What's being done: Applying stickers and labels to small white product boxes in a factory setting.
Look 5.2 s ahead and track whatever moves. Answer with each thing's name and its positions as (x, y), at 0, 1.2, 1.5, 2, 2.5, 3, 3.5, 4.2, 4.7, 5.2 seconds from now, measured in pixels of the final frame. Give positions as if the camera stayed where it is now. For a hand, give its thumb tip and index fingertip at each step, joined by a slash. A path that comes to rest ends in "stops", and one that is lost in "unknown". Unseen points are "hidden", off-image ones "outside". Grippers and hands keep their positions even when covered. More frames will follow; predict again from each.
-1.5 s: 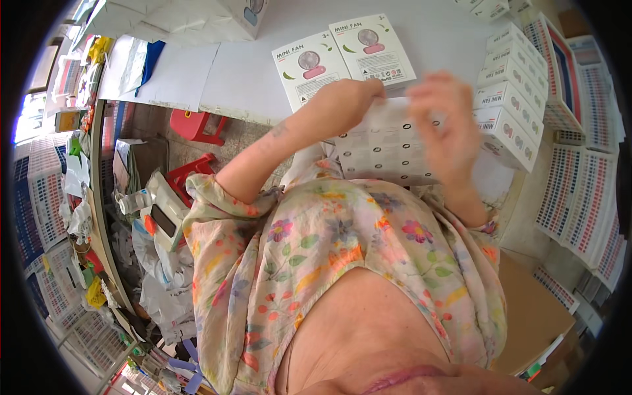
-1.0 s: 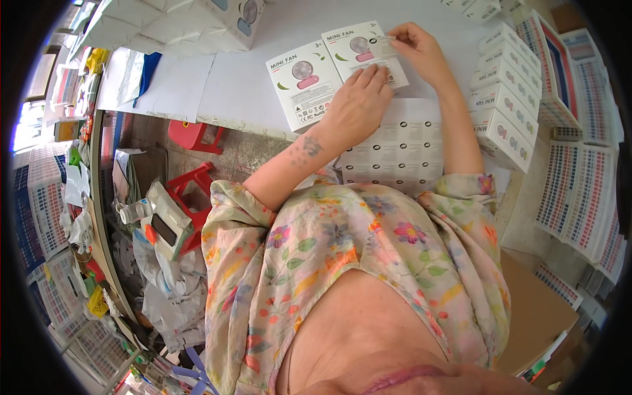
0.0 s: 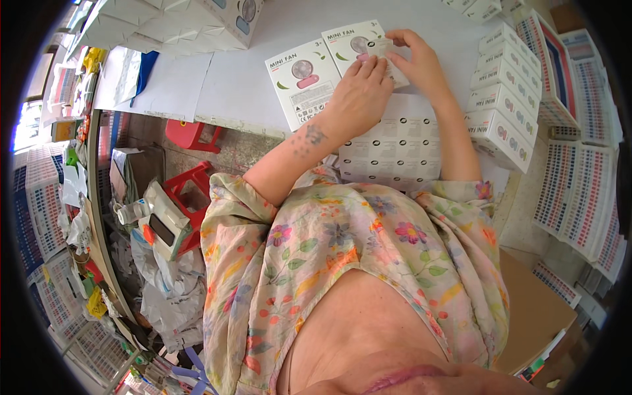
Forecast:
white sticker sheet: (391, 144) (360, 129) (360, 134) (338, 128) (328, 136) (338, 147) (338, 141) (336, 138) (333, 155) (330, 164)
white mini fan box: (363, 55) (359, 57) (359, 57) (359, 57) (359, 57) (359, 57) (359, 57) (367, 60) (367, 59) (318, 73)
white mini fan box: (305, 82) (305, 82) (305, 82) (305, 82) (305, 82) (299, 82) (300, 81) (302, 75) (307, 83) (279, 102)
small clear label sticker: hidden hidden hidden hidden (341, 102) (327, 69) (327, 69) (326, 67) (325, 70) hidden
left hand: (381, 94)/(382, 79) (338, 96)/(341, 81) (347, 122)/(342, 106) (335, 110)/(330, 107) (311, 101)/(307, 103) (337, 124)/(335, 117) (337, 121)/(333, 113) (336, 107)/(334, 101) (328, 133)/(325, 132) (304, 138)/(306, 138)
right hand: (387, 52)/(389, 34) (405, 113)/(432, 53) (390, 113)/(403, 63) (375, 107)/(372, 91) (364, 100)/(358, 97) (337, 64)/(332, 56) (337, 64)/(333, 58) (335, 54)/(338, 23) (387, 57)/(392, 43) (362, 64)/(353, 53)

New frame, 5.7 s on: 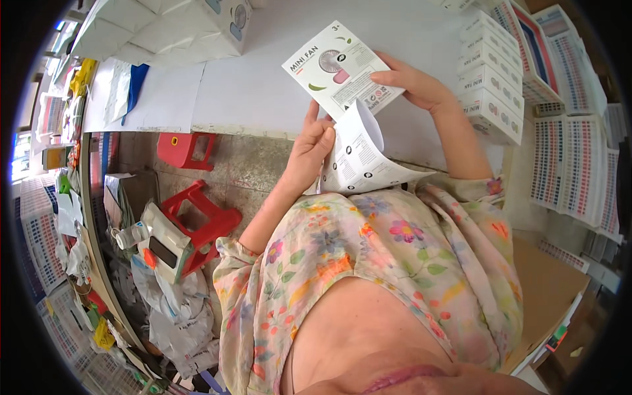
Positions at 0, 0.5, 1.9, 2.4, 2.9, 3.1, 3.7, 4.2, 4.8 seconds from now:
white sticker sheet: (360, 156) (365, 172) (361, 141) (360, 133) (362, 131) (366, 131) (370, 132) (380, 132) (380, 128)
white mini fan box: (341, 72) (360, 59) outside outside outside (489, 0) stops
white mini fan box: (322, 97) (357, 99) (532, 6) (498, 11) (484, 10) stops
white mini fan box: hidden hidden hidden hidden hidden hidden hidden outside (349, 57)
left hand: (328, 128)/(339, 131) (367, 146)/(362, 160) (331, 115)/(331, 119) (332, 123)/(331, 126) (331, 120)/(331, 123) (334, 119)/(334, 121) (335, 116)/(335, 119) (350, 117)/(349, 117) (339, 102)/(339, 106)
right hand: (370, 77)/(352, 54) (397, 117)/(350, 67) (530, 17)/outside (498, 22)/outside (490, 17)/outside outside unknown

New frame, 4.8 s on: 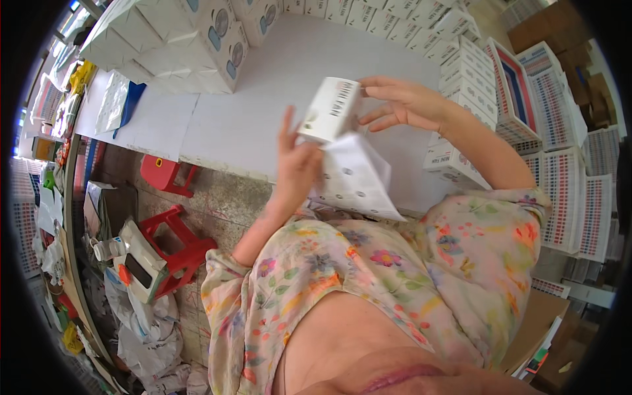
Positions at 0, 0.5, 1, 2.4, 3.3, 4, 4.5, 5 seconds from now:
white sticker sheet: (354, 178) (337, 191) (332, 189) (316, 197) (312, 197) (313, 195) stops
white mini fan box: (472, 51) hidden hidden hidden (459, 38) (450, 49) (440, 42) hidden
white mini fan box: (331, 110) (289, 118) stops
white mini fan box: hidden hidden (460, 20) (340, 105) stops
left hand: (318, 151)/(318, 155) (328, 167)/(322, 166) (325, 167)/(319, 168) (310, 179)/(302, 179) (303, 181)/(295, 181) (305, 180)/(298, 180) stops
right hand: (373, 90)/(359, 90) (443, 10)/outside (476, 16)/(484, 7) (360, 87)/(360, 72) (453, 63)/(448, 52) (454, 62)/(456, 57) (438, 62)/(445, 36) (444, 19)/(445, 13)

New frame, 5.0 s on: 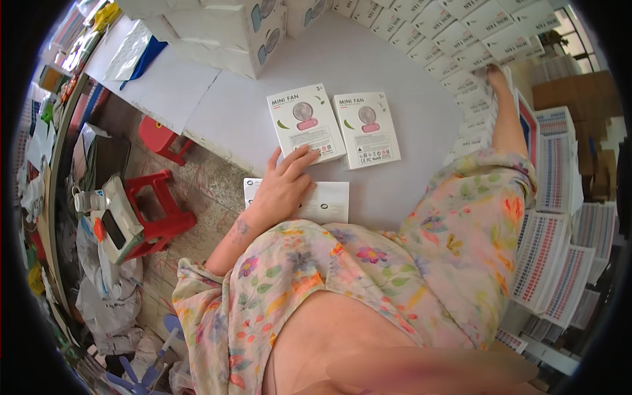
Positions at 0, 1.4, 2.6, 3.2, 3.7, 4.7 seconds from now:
white sticker sheet: (314, 201) (340, 203) (288, 210) (296, 188) (323, 207) (334, 209)
white mini fan box: (306, 122) (307, 122) (275, 137) (271, 123) stops
white mini fan box: (367, 129) (365, 131) (329, 129) stops
white mini fan box: hidden (428, 138) (395, 140) (383, 136) (383, 142) (383, 142)
left hand: (309, 186)/(302, 185) (348, 177)/(352, 171) (278, 192)/(272, 189) (282, 169)/(277, 168) (301, 183)/(295, 179) (310, 177)/(305, 177)
right hand: (483, 64)/(485, 58) (425, 117)/(438, 96) (398, 159)/(411, 138) (390, 153)/(405, 130) (358, 190)/(356, 169) (393, 173)/(395, 170)

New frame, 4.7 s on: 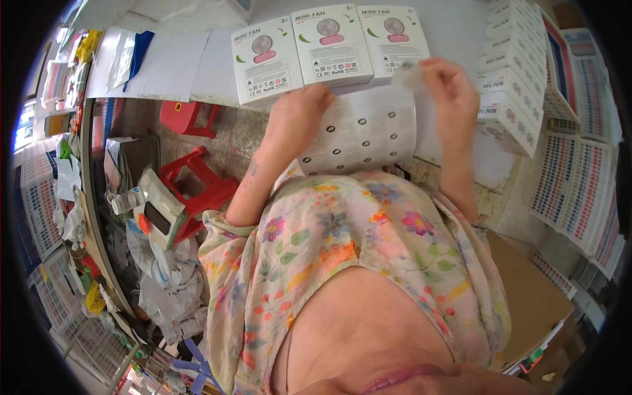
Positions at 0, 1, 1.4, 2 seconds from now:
white sticker sheet: (363, 130) (403, 126) stops
small clear label sticker: (408, 74) (408, 35) stops
left hand: (329, 100)/(325, 102) (392, 80)/(396, 73) (396, 75)/(395, 71) (399, 71)/(399, 65)
right hand: (419, 77)/(420, 73) (417, 33)/(416, 28) (418, 34)/(417, 29) (417, 41)/(441, 11)

